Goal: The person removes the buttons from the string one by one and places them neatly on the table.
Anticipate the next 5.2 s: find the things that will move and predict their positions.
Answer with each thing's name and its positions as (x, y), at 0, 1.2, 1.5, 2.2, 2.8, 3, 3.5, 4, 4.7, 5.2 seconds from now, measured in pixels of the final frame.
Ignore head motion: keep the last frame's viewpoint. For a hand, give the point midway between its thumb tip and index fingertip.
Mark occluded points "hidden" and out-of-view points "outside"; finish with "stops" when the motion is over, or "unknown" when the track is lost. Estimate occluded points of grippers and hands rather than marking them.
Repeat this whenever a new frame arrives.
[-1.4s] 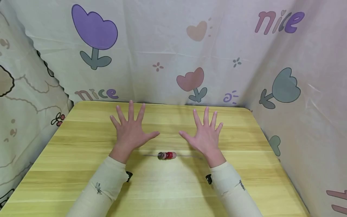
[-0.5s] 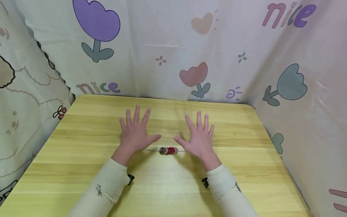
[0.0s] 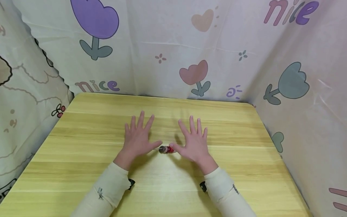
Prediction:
dark brown button: (162, 149) (162, 149) (162, 149) (162, 151) (162, 147) (162, 145) (166, 142) (169, 143) (166, 143) (161, 141)
pinkish-brown button: (165, 149) (165, 149) (165, 149) (164, 151) (164, 146) (164, 145) (168, 142) stops
left hand: (154, 129) (157, 146) (156, 150) (155, 152) (155, 148) (155, 147) (162, 146) (166, 147) (164, 146) (158, 144)

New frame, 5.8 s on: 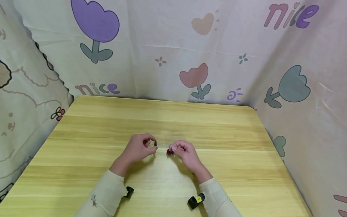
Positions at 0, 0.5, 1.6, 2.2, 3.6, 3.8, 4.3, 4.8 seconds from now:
dark brown button: (156, 143) (151, 143) (144, 147) (142, 149) (142, 150) (142, 150) hidden hidden
left hand: (153, 147) (149, 146) (142, 151) (139, 153) (141, 152) (144, 151) (154, 149) (162, 151)

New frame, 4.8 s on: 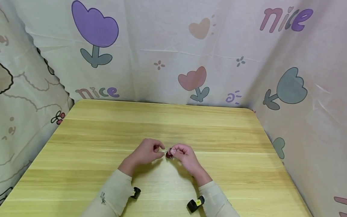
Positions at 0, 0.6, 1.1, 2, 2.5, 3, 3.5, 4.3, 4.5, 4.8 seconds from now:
pinkish-brown button: (170, 151) (171, 150) (168, 149) (167, 150) (166, 150) (162, 149) (157, 148) (150, 146) (149, 146) (145, 146)
left hand: (161, 154) (165, 155) (160, 153) (165, 153) (163, 154) (159, 153) (154, 152) (146, 150) (145, 150) (141, 150)

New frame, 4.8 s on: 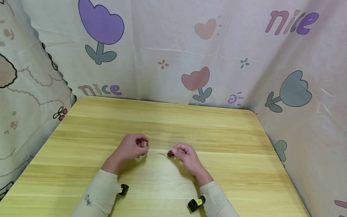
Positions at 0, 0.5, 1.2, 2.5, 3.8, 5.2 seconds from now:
pinkish-brown button: (147, 144) (141, 145) (135, 150) (132, 151) hidden (132, 151)
needle with thread: (162, 154) (161, 153) (161, 153) (161, 153) (161, 153) (167, 149)
left hand: (143, 148) (138, 150) (130, 154) (129, 154) (148, 149) (166, 154)

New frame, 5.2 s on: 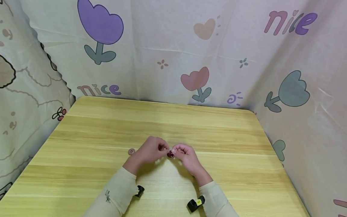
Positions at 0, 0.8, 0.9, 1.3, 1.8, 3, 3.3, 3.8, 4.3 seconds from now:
needle with thread: (166, 149) (165, 148) (164, 147) (159, 143) (153, 141) (136, 138) stops
left hand: (165, 154) (160, 149) (158, 147) (152, 143) (149, 141) (132, 134) stops

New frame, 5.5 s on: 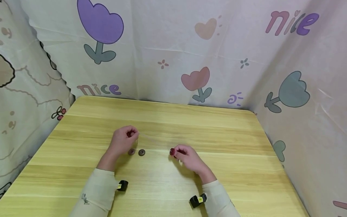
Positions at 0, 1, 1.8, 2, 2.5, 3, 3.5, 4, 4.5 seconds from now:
needle with thread: (137, 141) (149, 143) (158, 149) (159, 150) (166, 150) (165, 150) (165, 151) (166, 151) hidden
left hand: (132, 135) (141, 137) (152, 149) (153, 150) (159, 146) (164, 152) (164, 155) (164, 153) (168, 157)

